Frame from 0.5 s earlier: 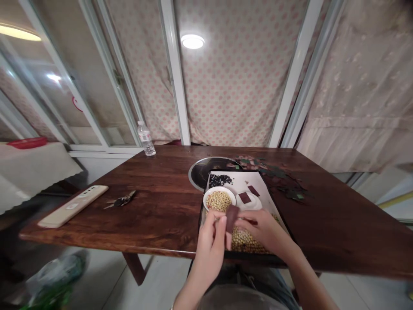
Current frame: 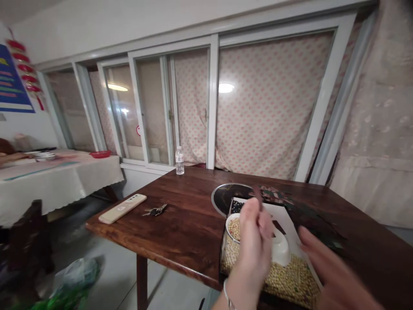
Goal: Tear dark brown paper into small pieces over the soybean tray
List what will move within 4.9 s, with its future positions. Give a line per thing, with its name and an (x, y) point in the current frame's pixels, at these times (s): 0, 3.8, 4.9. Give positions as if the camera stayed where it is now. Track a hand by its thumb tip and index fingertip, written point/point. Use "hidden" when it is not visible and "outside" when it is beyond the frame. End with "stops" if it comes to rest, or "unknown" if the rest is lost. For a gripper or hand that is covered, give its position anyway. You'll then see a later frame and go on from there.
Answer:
left hand: (252, 195)/(254, 205) outside outside
right hand: (320, 263)/(308, 253) outside/(369, 297) (348, 303)/(350, 299)

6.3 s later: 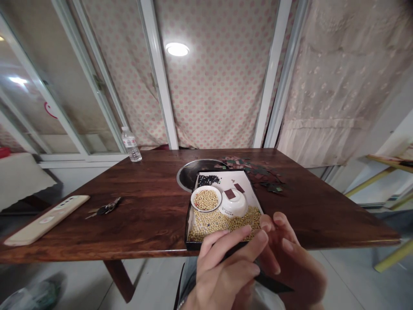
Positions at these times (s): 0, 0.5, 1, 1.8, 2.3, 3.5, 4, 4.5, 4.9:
dark brown paper piece: (268, 280) (256, 269) (197, 199) (209, 203) (213, 203) (203, 202) (203, 202) (205, 202) (208, 204)
left hand: (255, 281)/(255, 274) (244, 272)/(251, 264) (194, 201)/(195, 205) (205, 207)/(207, 210) (210, 207)/(212, 212) (199, 204)/(202, 208) (198, 206)/(201, 208) (199, 206)/(202, 208) (202, 208)/(204, 209)
right hand: (286, 245)/(278, 223) (279, 253)/(272, 242) (225, 216)/(222, 221) (223, 219)/(220, 221) (217, 208)/(215, 210) (216, 210)/(214, 206) (216, 222)/(212, 225) (216, 224)/(212, 226) (214, 210)/(210, 213)

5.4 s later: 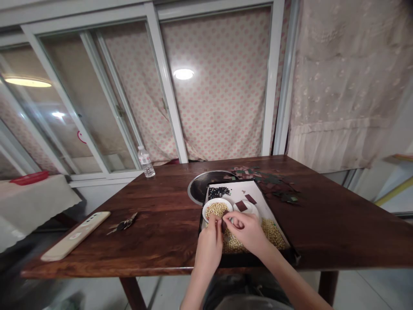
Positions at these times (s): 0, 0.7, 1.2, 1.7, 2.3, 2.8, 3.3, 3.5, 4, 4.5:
left hand: (219, 222)/(223, 225) (212, 219)/(216, 221) (212, 218)/(215, 220) (212, 219)/(216, 220) (213, 220)/(217, 221) (212, 220)/(216, 221) (219, 222)/(224, 228) (219, 222)/(223, 227) (215, 219)/(218, 225) (217, 219)/(219, 223)
right hand: (228, 219)/(225, 221) (227, 224)/(226, 226) (231, 237)/(227, 240) (232, 235)/(228, 239) (231, 236)/(227, 239) (228, 229)/(225, 234) (228, 219)/(226, 222) (228, 223)/(225, 226) (231, 215)/(227, 213) (228, 218)/(228, 221)

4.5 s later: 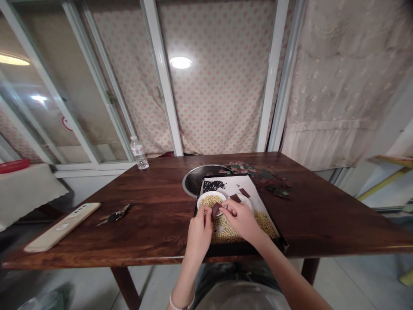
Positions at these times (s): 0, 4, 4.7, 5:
left hand: (211, 212)/(213, 216) (246, 143)/(251, 152) (248, 171)/(250, 154) (230, 144)/(243, 149)
right hand: (222, 211)/(222, 214) (255, 139)/(239, 146) (253, 139)/(235, 138) (242, 165)/(236, 155)

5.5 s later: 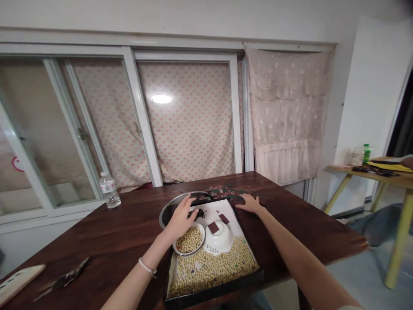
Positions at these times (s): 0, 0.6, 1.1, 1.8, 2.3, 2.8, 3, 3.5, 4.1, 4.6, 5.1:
brown paper piece with green back: hidden (250, 200) (257, 190) (222, 241) (219, 257) (219, 266) (207, 264) (204, 254) (203, 254) (205, 251) (203, 248)
dark paper strip with green back: hidden hidden hidden hidden hidden hidden hidden (247, 205) (248, 199) (217, 230) (209, 244)
left hand: (197, 209)/(197, 199) (193, 225)/(208, 213) (195, 234)/(206, 220) (224, 259)/(221, 238) (223, 270)/(225, 259) (216, 261)/(221, 263) (206, 259)/(212, 256) (201, 252)/(199, 236) (203, 250)/(202, 241) (207, 247)/(205, 245) (208, 255)/(204, 238)
right hand: (238, 205)/(241, 196) (249, 199)/(246, 198) (253, 190)/(254, 190) (224, 240)/(225, 239) (243, 248)/(225, 252) (243, 258)/(225, 258) (254, 215)/(246, 205) (245, 210)/(246, 202) (256, 198)/(255, 199) (227, 233)/(224, 236) (215, 254)/(202, 247)

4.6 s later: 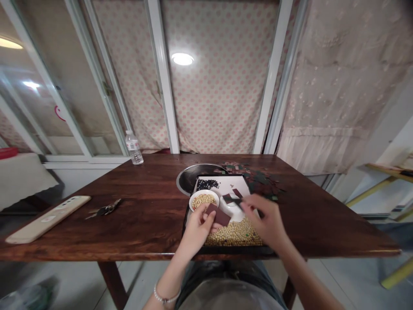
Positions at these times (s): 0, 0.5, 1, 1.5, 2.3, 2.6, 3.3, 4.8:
dark paper strip with green back: (233, 200) (223, 210) (222, 212) (223, 212) (219, 212) (219, 215) (220, 219) (221, 223)
left hand: (220, 212)/(218, 210) (222, 220)/(218, 204) (225, 218)/(219, 205) (224, 218)/(219, 206) (218, 208)/(213, 198) (218, 209)/(217, 203) (222, 214)/(224, 203) (222, 217)/(227, 209)
right hand: (244, 205)/(240, 206) (227, 219)/(217, 211) (226, 217)/(221, 208) (226, 218)/(225, 210) (222, 226)/(219, 212) (223, 226)/(217, 216) (220, 238)/(224, 226) (220, 239)/(220, 211)

